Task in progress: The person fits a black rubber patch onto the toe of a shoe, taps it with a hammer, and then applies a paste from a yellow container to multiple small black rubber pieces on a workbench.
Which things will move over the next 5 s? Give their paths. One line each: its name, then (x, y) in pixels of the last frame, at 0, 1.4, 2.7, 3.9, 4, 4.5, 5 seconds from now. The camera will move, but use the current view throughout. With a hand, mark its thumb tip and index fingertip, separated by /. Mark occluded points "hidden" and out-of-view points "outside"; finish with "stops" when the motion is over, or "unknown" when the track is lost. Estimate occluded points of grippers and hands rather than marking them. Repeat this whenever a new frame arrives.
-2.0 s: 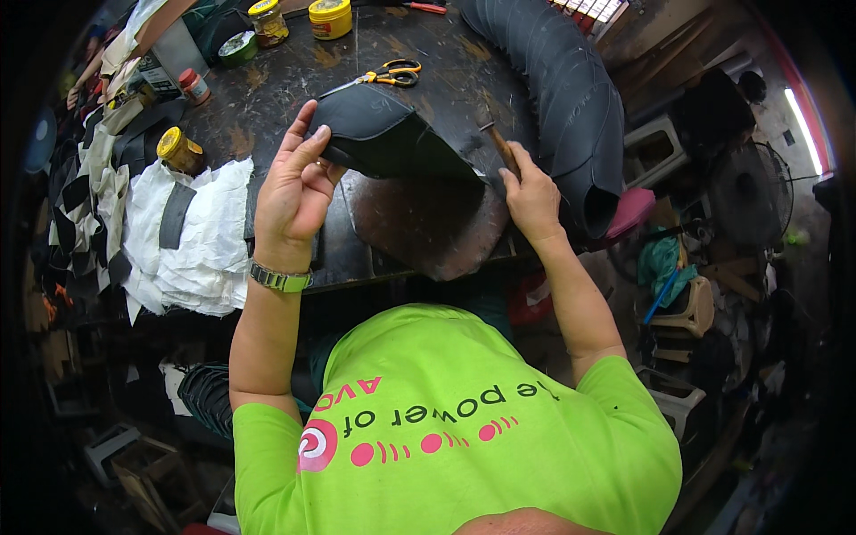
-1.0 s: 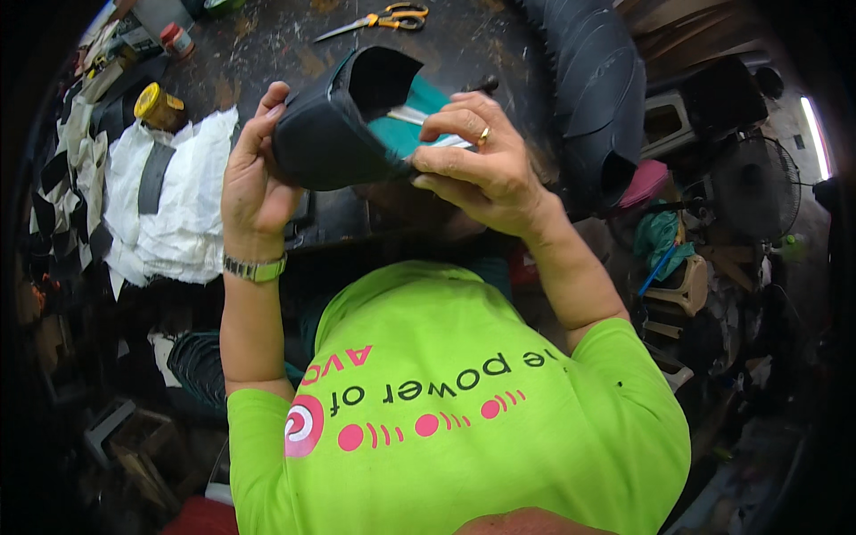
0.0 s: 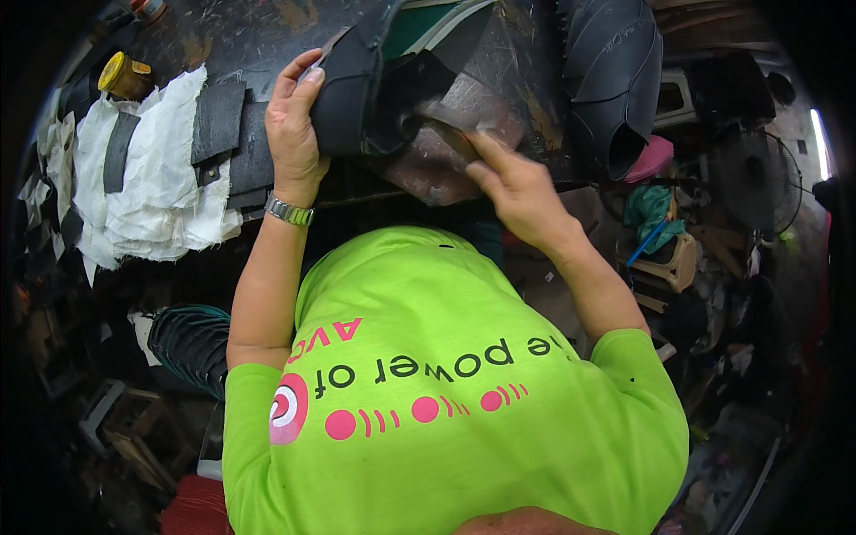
black shoe upper with teal lining: (388, 74) (388, 87) (407, 114) (400, 114) (405, 111) (405, 107) (401, 121)
hammer with wooden handle: (457, 136) (508, 40) (491, 33) stops
left hand: (314, 76)/(320, 53) (277, 83)/(308, 71) (348, 79)/(338, 16) (360, 161)/(311, 85) (367, 175)/(337, 102) (365, 163)/(364, 130) (343, 164)/(308, 103)
right hand: (488, 154)/(486, 99) (512, 82)/(514, 42) (485, 129)/(448, 83) (396, 176)/(385, 134) (380, 169)/(372, 128) (378, 139)/(377, 125) (477, 93)/(487, 52)

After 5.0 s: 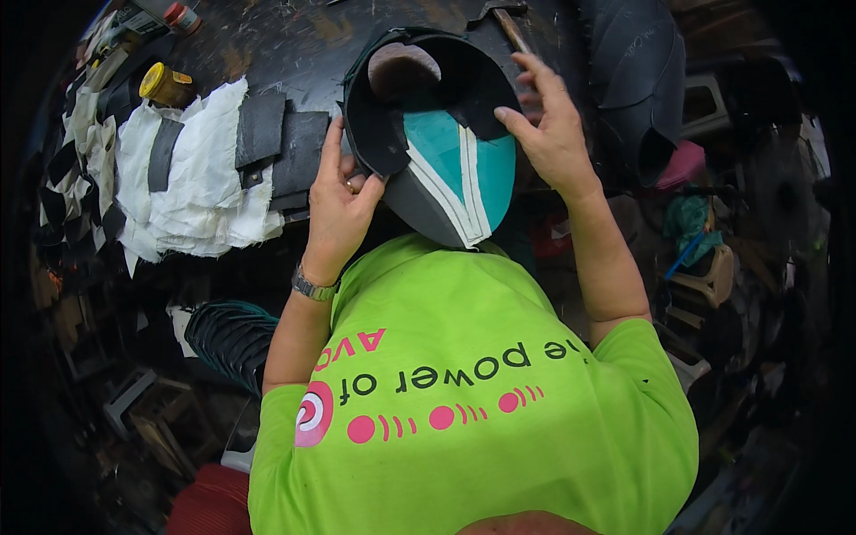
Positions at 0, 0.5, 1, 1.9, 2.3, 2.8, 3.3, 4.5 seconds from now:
black shoe upper with teal lining: (433, 131) (448, 95) (436, 54) outside stops
small brown jar with yellow lid: (167, 86) (167, 86) (167, 86) (167, 86) (168, 86) (180, 74) (230, 1) (226, 4)
left hand: (380, 171)/(346, 113) (397, 170)/(380, 112) (332, 210)/(331, 190) (191, 192)/(180, 173) (176, 91)/(145, 78) (200, 71)/(166, 61) (253, 3)/outside outside
right hand: (506, 103)/(512, 62) (500, 61)/(510, 11) (407, 116)/(393, 79) outside outside (364, 61)/(357, 40) (361, 81)/(363, 65) (365, 48)/(365, 30)

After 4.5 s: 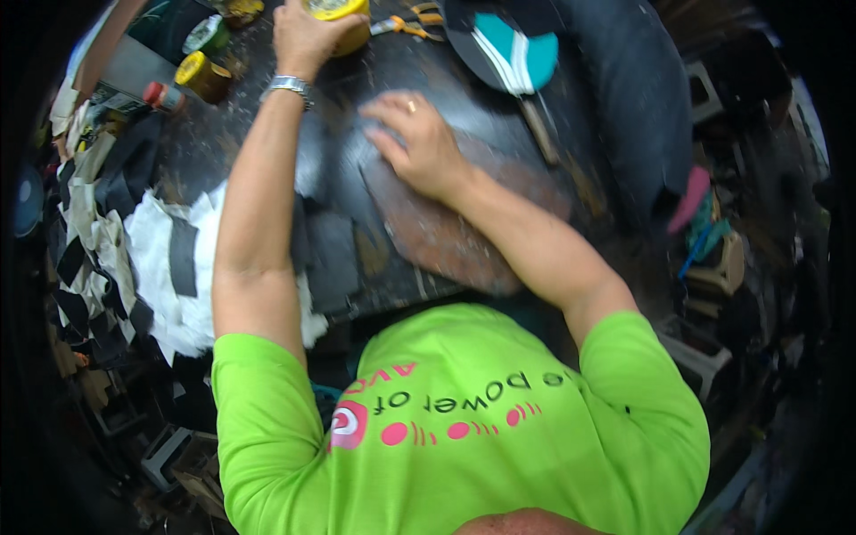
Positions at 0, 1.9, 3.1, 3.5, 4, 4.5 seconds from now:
yellow plastic tub: (340, 21) (446, 61) stops
nested stack of black and teal shoe uppers: (325, 401) (325, 401) (325, 401) (318, 401) (320, 395) (303, 416)
left hand: (356, 21)/outside (437, 317)/(442, 305) (283, 375)/(245, 372) (334, 430)/(310, 440) (336, 429)/(323, 428) (317, 445)/(314, 442)
right hand: (373, 133)/(369, 112) (469, 171)/(476, 144) (363, 375)/(347, 371) (309, 381)/(299, 367) (258, 370)/(274, 340) (266, 403)/(272, 380)

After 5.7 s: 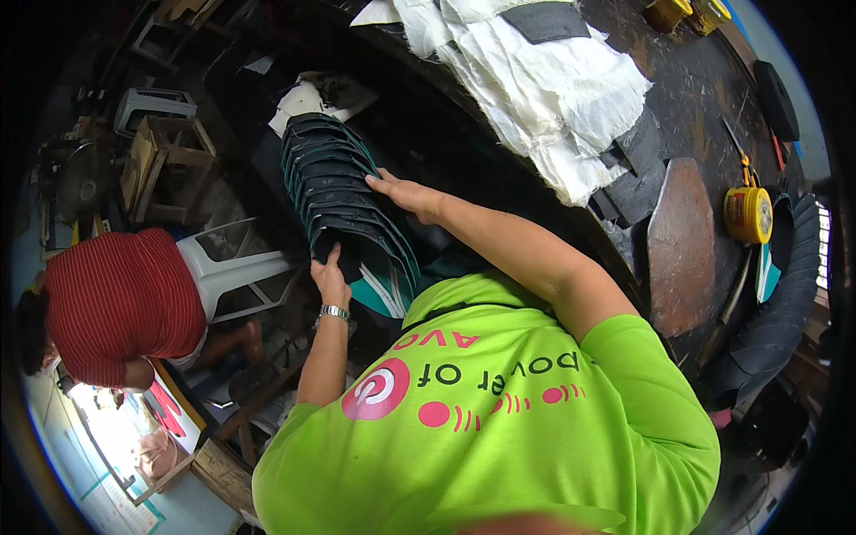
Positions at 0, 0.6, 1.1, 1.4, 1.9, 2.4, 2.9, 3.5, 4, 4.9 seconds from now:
black shoe upper with teal lining: (772, 257) (772, 257) (772, 257) (772, 257) (772, 257) (772, 257) (772, 257) (772, 257) (772, 257) (752, 305)
yellow plastic tub: (749, 215) (749, 215) (749, 215) (749, 215) (749, 215) (749, 215) (742, 206) (734, 223) (729, 233) (753, 268)
nested stack of black and teal shoe uppers: (348, 207) (346, 201) (352, 198) (348, 207) (344, 203) (498, 215) stops
left hand: (338, 244)/(324, 235) (333, 228)/(316, 230) (335, 218)/(325, 220) (333, 231)/(320, 232) (331, 226)/(321, 227) (324, 175)/(284, 145) (723, 227)/(743, 172) (713, 247)/(736, 196) (711, 256)/(737, 203) (755, 205)/(759, 234)
right hand: (362, 178)/(379, 170) (400, 238)/(396, 231) (414, 269)/(406, 250) (423, 264)/(418, 246) (420, 254)/(415, 238) (689, 239)/(695, 222) (723, 191)/(755, 182) (717, 216)/(745, 198) (773, 187)/(778, 164) (739, 335)/(780, 341)

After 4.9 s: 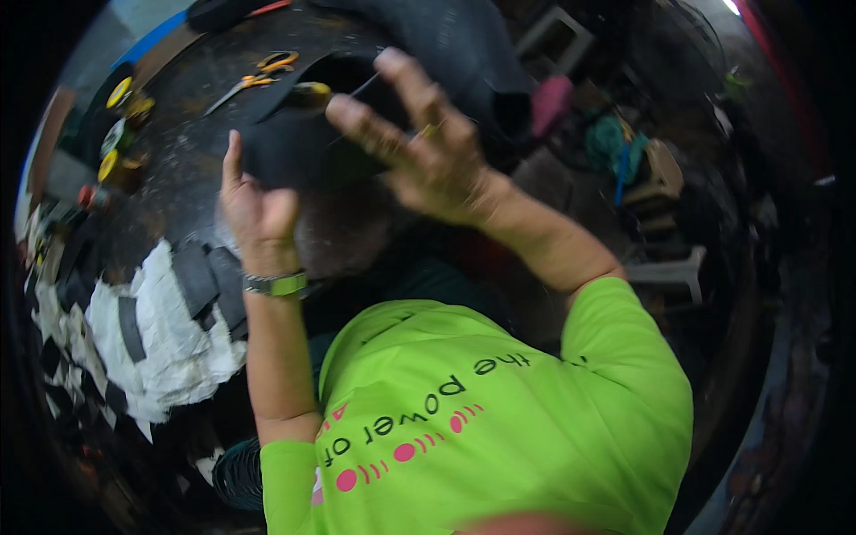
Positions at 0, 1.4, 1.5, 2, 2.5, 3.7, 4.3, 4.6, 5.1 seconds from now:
black shoe upper with teal lining: (328, 127) (633, 119) (607, 117) (487, 97) (470, 107) (498, 112) stops
pink cushioned seat: (550, 106) (550, 106) (550, 106) (550, 106) (552, 112) (509, 316) (501, 294) (499, 293) (514, 302)
left hand: (217, 144)/(263, 112) (526, 154)/(543, 140) (508, 157)/(535, 134) (412, 74)/(426, 71) (421, 72)/(421, 64) (417, 117)/(399, 94) (299, 365)/(296, 353) (304, 377)/(302, 366) (323, 403)/(321, 396)
right hand: (367, 144)/(330, 97) (643, 168)/(647, 158) (625, 166)/(629, 157) (500, 173)/(513, 160) (553, 125)/(534, 97) (487, 292)/(485, 275) (473, 277)/(468, 285) (478, 282)/(473, 290) (498, 310)/(501, 315)

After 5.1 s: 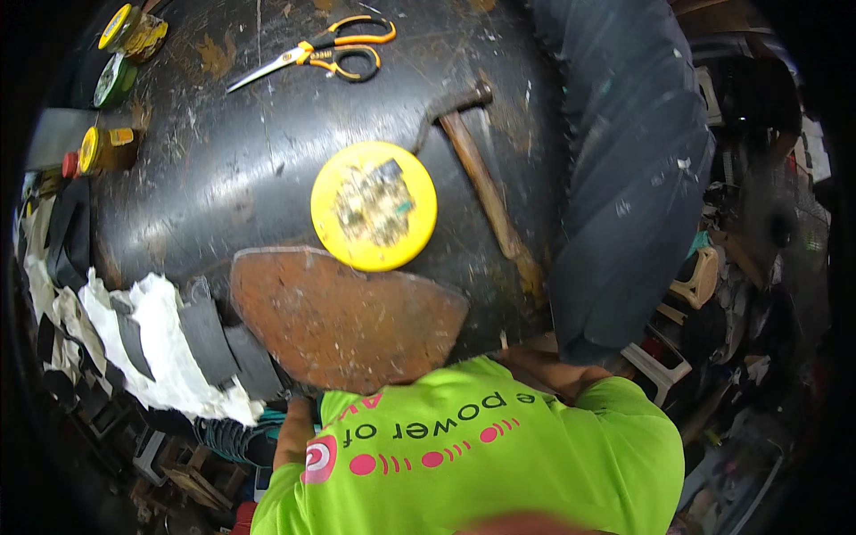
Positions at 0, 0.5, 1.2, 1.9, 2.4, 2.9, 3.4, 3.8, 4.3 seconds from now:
nested stack of black and teal shoe uppers: (241, 435) (241, 435) (241, 435) (264, 441) (244, 437) stops
pink cushioned seat: (510, 359) (518, 376) (522, 365) hidden hidden (512, 342) (521, 354) (529, 364) (519, 348)
left hand: (305, 376)/(304, 365) (311, 400)/(310, 390) (305, 360)/(302, 349) (328, 412)/(314, 395) (294, 409)/(277, 393) (284, 368)/(278, 359) (301, 381)/(298, 378) (314, 385)/(312, 383) (296, 360)/(294, 358)
right hand: (493, 347)/(493, 349) (519, 357)/(523, 357) (503, 348)/(518, 320) (517, 304)/(519, 300) (517, 300)/(519, 293) (493, 316)/(503, 314) (481, 341)/(489, 336) (502, 323)/(511, 320) (509, 351)/(518, 317)

